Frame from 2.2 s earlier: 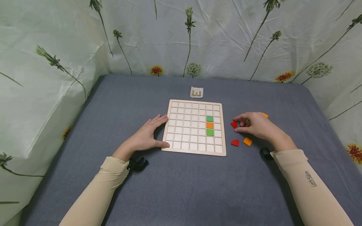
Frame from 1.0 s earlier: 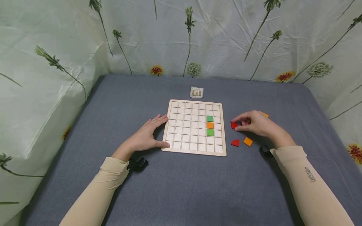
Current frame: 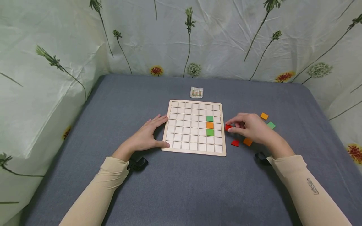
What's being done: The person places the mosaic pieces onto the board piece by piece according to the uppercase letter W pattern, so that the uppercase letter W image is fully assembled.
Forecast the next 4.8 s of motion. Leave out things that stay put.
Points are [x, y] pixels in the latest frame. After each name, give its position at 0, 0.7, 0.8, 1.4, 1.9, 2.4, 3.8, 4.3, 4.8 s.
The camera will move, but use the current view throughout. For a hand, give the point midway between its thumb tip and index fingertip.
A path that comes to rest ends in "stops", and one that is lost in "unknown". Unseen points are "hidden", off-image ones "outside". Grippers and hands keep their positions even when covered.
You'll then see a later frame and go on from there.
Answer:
red quarter-circle tile: [228, 127] [216, 137] [215, 137] [211, 139] stops
right hand: [226, 130] [214, 139] [213, 139] [208, 142] [208, 142] [208, 141] [252, 138] [260, 133] [260, 133]

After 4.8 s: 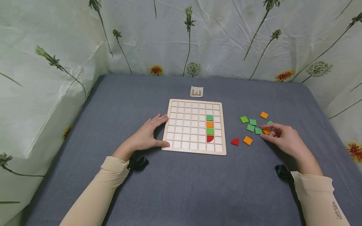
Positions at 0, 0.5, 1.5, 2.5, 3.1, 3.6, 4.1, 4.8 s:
green square tile: [259, 131] [258, 131] [250, 126] [213, 131] [202, 136] stops
right hand: [260, 132] [259, 133] [251, 130] [214, 134] [203, 139] stops

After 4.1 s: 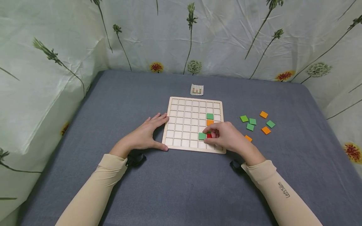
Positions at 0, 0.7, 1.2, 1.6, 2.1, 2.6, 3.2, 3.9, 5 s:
right hand: [203, 140] [204, 140] [203, 139] [210, 138] [239, 130] [263, 131] [264, 133] stops

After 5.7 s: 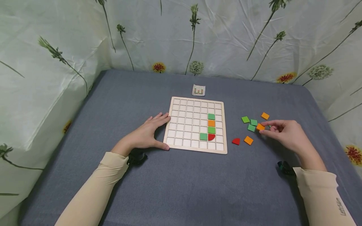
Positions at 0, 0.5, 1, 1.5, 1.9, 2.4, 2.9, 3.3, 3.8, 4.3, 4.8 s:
orange square tile: [261, 127] [243, 121] [225, 121] [212, 123] [203, 125] [198, 130] [197, 131] [196, 133] stops
right hand: [260, 130] [243, 124] [225, 123] [212, 126] [202, 128] [197, 132] [195, 134] [194, 135] stops

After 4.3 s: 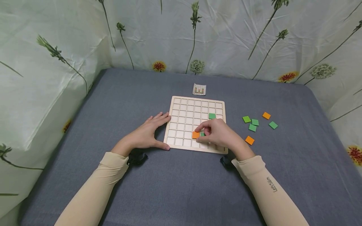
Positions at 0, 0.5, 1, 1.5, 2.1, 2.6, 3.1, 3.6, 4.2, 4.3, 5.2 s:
right hand: [195, 138] [195, 138] [195, 138] [196, 138] [210, 132] [237, 126] [253, 126] [255, 127] [253, 129] stops

